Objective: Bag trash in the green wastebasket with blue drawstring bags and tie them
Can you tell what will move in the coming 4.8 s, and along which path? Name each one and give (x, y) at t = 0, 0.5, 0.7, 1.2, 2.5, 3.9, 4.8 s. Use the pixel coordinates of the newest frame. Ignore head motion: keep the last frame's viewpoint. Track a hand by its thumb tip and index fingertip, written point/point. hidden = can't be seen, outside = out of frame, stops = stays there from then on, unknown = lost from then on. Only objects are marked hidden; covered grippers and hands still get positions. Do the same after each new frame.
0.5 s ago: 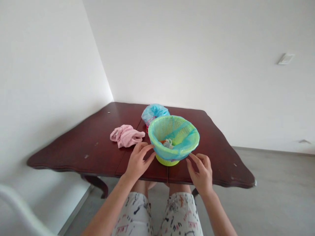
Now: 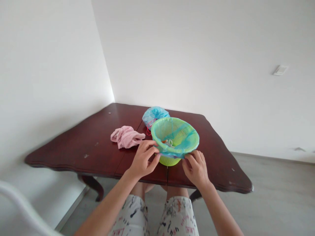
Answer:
blue drawstring bag: (175, 140) (177, 142) (178, 139) (179, 124) (176, 150) (184, 151) (169, 193)
left hand: (158, 153)/(158, 155) (160, 137)/(154, 141) (156, 127)/(150, 132) (161, 95)/(158, 100) (178, 157)/(177, 163) (117, 94)/(123, 106) (180, 149)/(164, 93)
right hand: (186, 158)/(184, 160) (195, 148)/(199, 152) (204, 139)/(206, 143) (211, 107)/(206, 108) (199, 139)/(202, 140) (271, 136)/(268, 111) (175, 165)/(178, 138)

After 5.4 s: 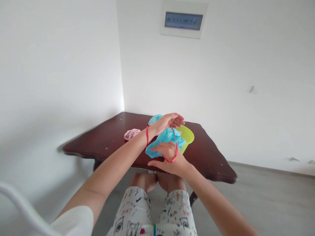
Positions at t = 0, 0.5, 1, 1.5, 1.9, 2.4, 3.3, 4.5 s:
blue drawstring bag: (166, 141) (167, 139) (169, 139) (169, 141) (169, 142) (178, 134) (182, 138) (177, 146)
left hand: (179, 116)/(183, 121) (182, 112)/(184, 116) (168, 139)/(174, 136) (163, 118)/(158, 128) (155, 113)/(151, 122) (142, 116)/(145, 113) (155, 121)/(150, 130) unknown
right hand: (148, 165)/(150, 152) (149, 151)/(148, 152) (171, 140)/(172, 143) (171, 147)/(171, 148) (176, 144)/(177, 148) (219, 136)/(215, 133) (225, 129)/(219, 123) (178, 135)/(167, 121)

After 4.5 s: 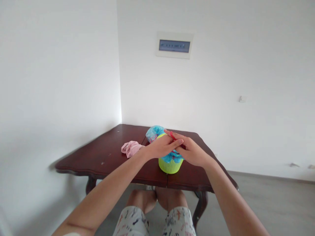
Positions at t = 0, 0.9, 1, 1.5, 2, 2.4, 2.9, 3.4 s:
blue drawstring bag: (172, 156) (171, 154) (172, 151) (171, 147) (170, 150) (176, 147) (173, 149) (173, 141)
right hand: (172, 146)/(162, 132) (181, 136)/(180, 141) (187, 135)/(185, 139) (170, 158)/(170, 161) (176, 138)/(170, 138) (185, 131)/(186, 139) (172, 149)/(174, 148) (176, 138)/(177, 134)

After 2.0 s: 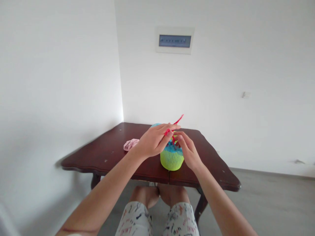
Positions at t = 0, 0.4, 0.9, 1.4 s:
blue drawstring bag: (172, 147) (178, 144) (175, 146) (175, 138)
left hand: (173, 133)/(183, 132) (172, 145)/(182, 157) (174, 150)/(175, 149) (157, 153)/(157, 145)
right hand: (178, 134)/(171, 135) (187, 128)/(188, 136) (173, 146)/(176, 145) (177, 135)/(179, 132)

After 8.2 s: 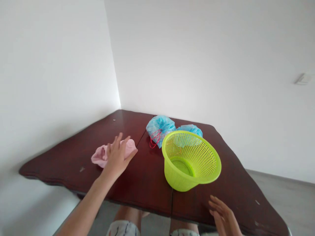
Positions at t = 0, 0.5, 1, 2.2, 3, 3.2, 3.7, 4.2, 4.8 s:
blue drawstring bag: (160, 130) (165, 126) (162, 127) (170, 126) (170, 128) (171, 127) (172, 124) (168, 124) (170, 127)
left hand: (136, 149)/(131, 139) (165, 128)/(164, 128) (161, 113)/(162, 118) (168, 116)/(170, 117) (175, 120)/(175, 123) (173, 119)/(172, 121) (157, 107)/(156, 110) (157, 105)/(158, 110) (161, 113)/(156, 108)
right hand: (212, 207)/(214, 193) (199, 179)/(203, 165) (204, 153)/(202, 153) (178, 121)/(179, 121) (177, 121)/(177, 121) (178, 120)/(179, 124) (195, 117)/(196, 120) (180, 120)/(177, 123) (201, 118)/(203, 118)

